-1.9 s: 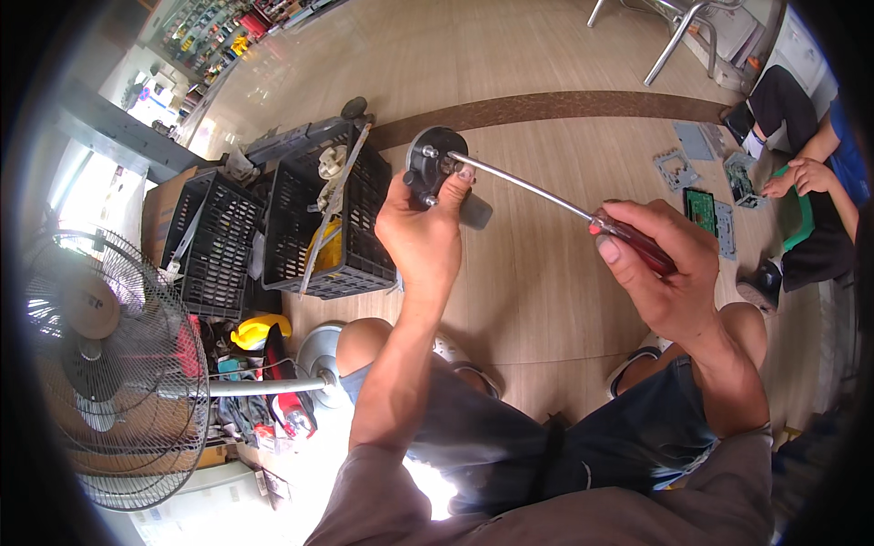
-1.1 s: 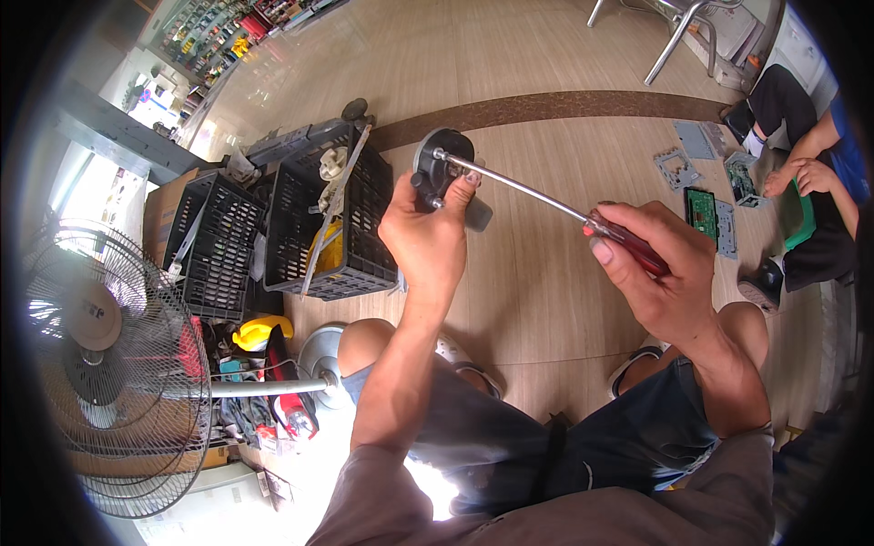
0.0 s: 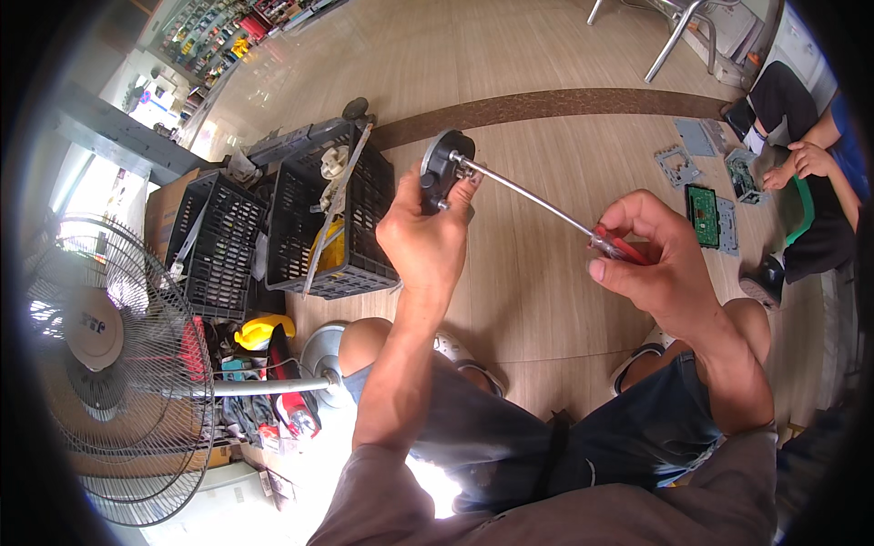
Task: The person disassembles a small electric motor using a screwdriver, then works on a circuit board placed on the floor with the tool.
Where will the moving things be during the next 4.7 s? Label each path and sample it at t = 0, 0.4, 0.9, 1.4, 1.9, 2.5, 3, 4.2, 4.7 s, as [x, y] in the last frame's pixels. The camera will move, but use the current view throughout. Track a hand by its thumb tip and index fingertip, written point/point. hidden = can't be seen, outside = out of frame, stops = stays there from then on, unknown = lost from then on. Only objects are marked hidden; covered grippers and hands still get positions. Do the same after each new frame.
right hand: [597, 264]/[603, 231] [602, 240]/[594, 245] [600, 246]/[600, 244] [594, 249]/[595, 248] [594, 245]/[589, 260] [590, 256]/[594, 268] [588, 260]/[602, 248] [587, 251]/[586, 262] [585, 255]/[589, 280]

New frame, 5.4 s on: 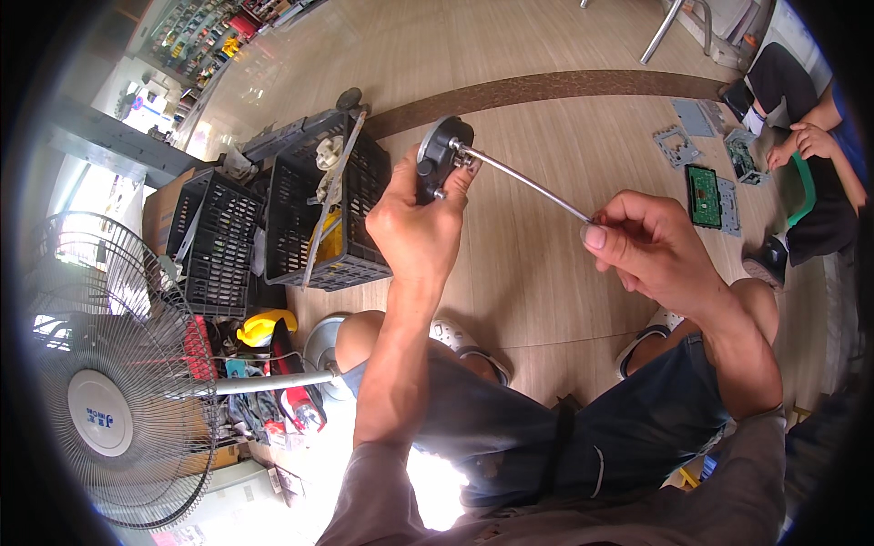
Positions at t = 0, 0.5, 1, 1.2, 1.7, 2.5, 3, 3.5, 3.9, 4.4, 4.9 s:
small black and silver gear motor: [441, 159] [441, 159] [445, 159] [446, 158] [445, 158] [444, 160] [444, 161] [446, 160] [467, 162] stops
red-handled screwdriver: [561, 202] [564, 200] [563, 200] [565, 201] [566, 206] [563, 206] [561, 207] [571, 183] [584, 173] [582, 168] [594, 167]
right hand: [589, 230]/[594, 244] [592, 233]/[600, 217] [591, 227]/[600, 230] [590, 240]/[599, 227] [589, 237]/[598, 230] [586, 241]/[600, 249] [591, 233]/[598, 247] [627, 210]/[632, 174] [622, 200]/[651, 156] [623, 199]/[643, 165] [624, 205]/[653, 161]

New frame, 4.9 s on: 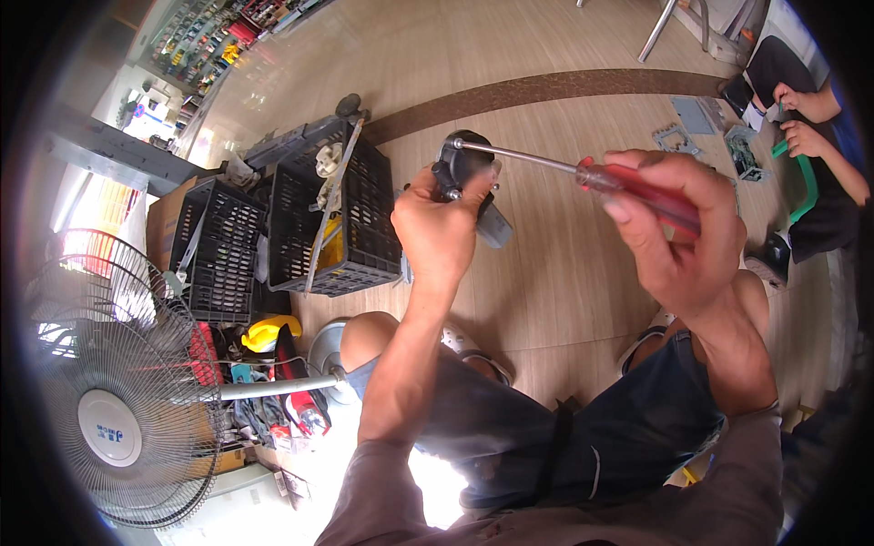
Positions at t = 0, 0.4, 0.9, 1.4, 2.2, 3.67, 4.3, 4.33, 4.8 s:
red-handled screwdriver: [583, 172] [575, 171] [575, 182] [586, 176] [588, 180] [585, 186] [587, 194] stops
right hand: [615, 210]/[644, 164] [612, 212]/[640, 163] [609, 223]/[633, 163] [623, 206]/[648, 162] [612, 208]/[645, 195] [628, 208]/[648, 168] [630, 207]/[645, 178] [628, 208]/[645, 181] [624, 220]/[643, 172]

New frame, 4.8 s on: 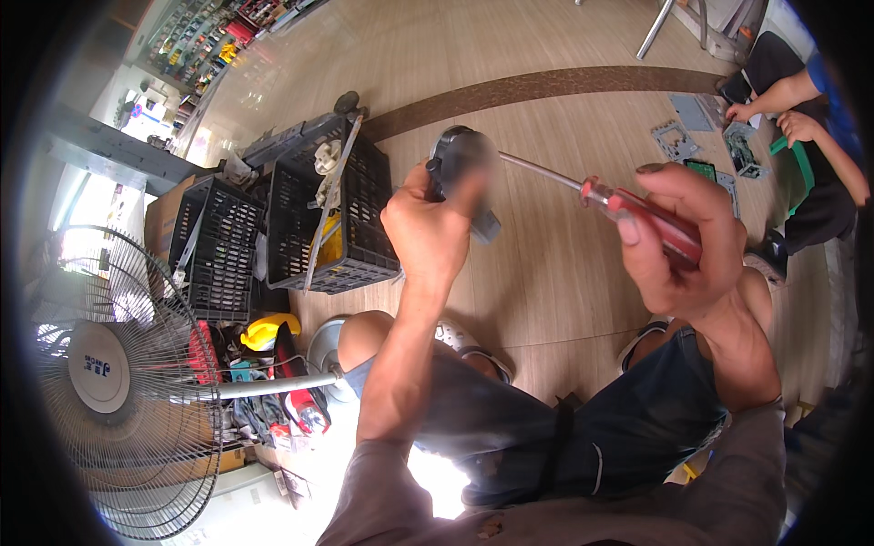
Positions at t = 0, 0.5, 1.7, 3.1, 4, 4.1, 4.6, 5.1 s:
small black and silver gear motor: [456, 165] [456, 165] [452, 166] [452, 166] [452, 165] [451, 165] [450, 165] [447, 181]
left hand: [477, 173]/[461, 169] [475, 175]/[460, 167] [477, 172]/[454, 165] [479, 169]/[453, 168] [475, 170]/[453, 166] [475, 168]/[452, 164] [472, 168]/[454, 165] [459, 148]/[452, 154]
right hand: [621, 214]/[639, 166] [629, 215]/[645, 166] [634, 210]/[652, 164] [626, 209]/[644, 165] [614, 222]/[635, 172] [615, 225]/[640, 174] [611, 216]/[632, 189] [621, 223]/[640, 203]

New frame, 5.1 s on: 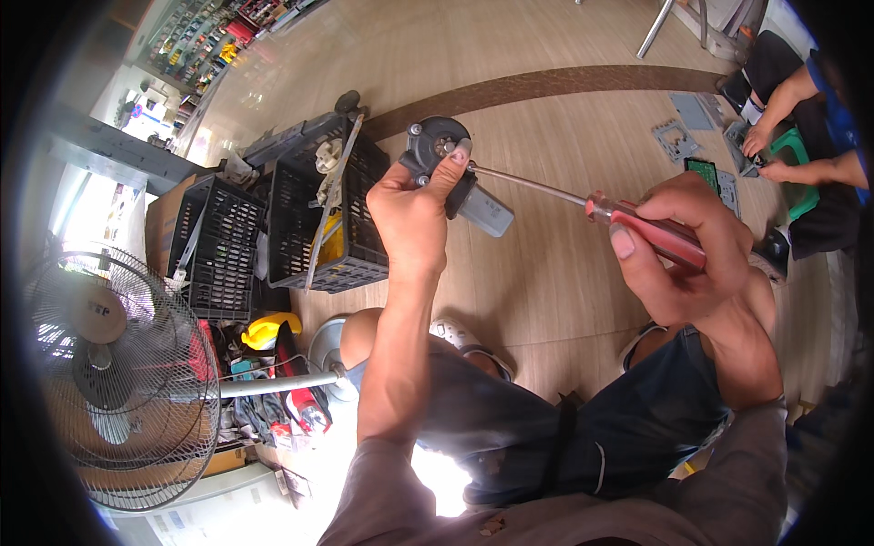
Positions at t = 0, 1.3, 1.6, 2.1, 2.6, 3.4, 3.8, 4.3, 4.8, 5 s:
small black and silver gear motor: [451, 180] [451, 183] [446, 183] [453, 191] [471, 189] [475, 195] [480, 193] [481, 203] [473, 205] [471, 213]
red-handled screwdriver: [594, 205] [592, 202] [581, 198] [592, 200] [565, 173] [578, 176] [595, 186] [578, 185] [548, 191] [556, 188]
left hand: [463, 147]/[456, 153] [460, 145]/[453, 143] [456, 148]/[447, 146] [455, 159]/[449, 150] [478, 162]/[472, 153] [479, 165]/[475, 162] [480, 164]/[475, 164] [487, 179]/[477, 171] [479, 183]/[470, 174] [476, 189]/[467, 180]
right hand: [626, 225]/[646, 205] [621, 215]/[642, 202] [609, 214]/[631, 197] [584, 224]/[598, 170] [589, 213]/[593, 185] [601, 216]/[613, 186] [604, 214]/[623, 185] [593, 221]/[599, 179] [571, 236]/[573, 206] [576, 224]/[573, 183]

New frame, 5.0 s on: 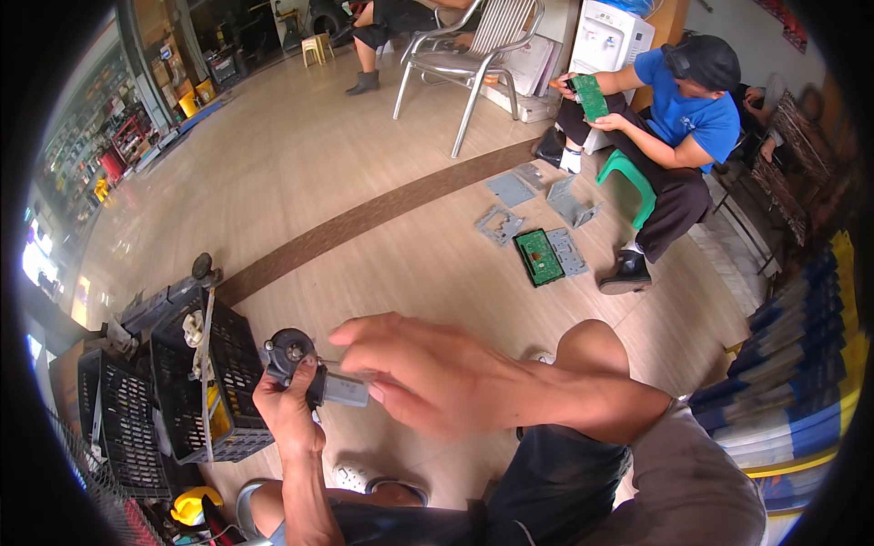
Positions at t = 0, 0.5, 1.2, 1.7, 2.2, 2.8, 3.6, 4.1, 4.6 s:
small black and silver gear motor: [313, 378] [303, 388] [306, 382] [307, 383] [303, 382] [293, 373] [303, 378] [297, 393] [275, 394]
red-handled screwdriver: [344, 366] [345, 371] [349, 370] [338, 368] [331, 364] [411, 291] [505, 206] [567, 305] [559, 289]
left hand: [310, 357]/[301, 350] [301, 369]/[294, 362] [308, 366]/[301, 360] [308, 368]/[300, 359] [305, 364]/[298, 358] [302, 366]/[294, 357] [297, 361]/[290, 355] [282, 374]/[282, 370] [259, 377]/[257, 368]
right hand: [373, 384]/[352, 361] [360, 385]/[343, 353] [363, 384]/[351, 359] [362, 381]/[346, 359] [369, 386]/[350, 368] [358, 377]/[352, 353] [530, 198]/[528, 193] [566, 307]/[560, 308] [555, 290]/[555, 297]

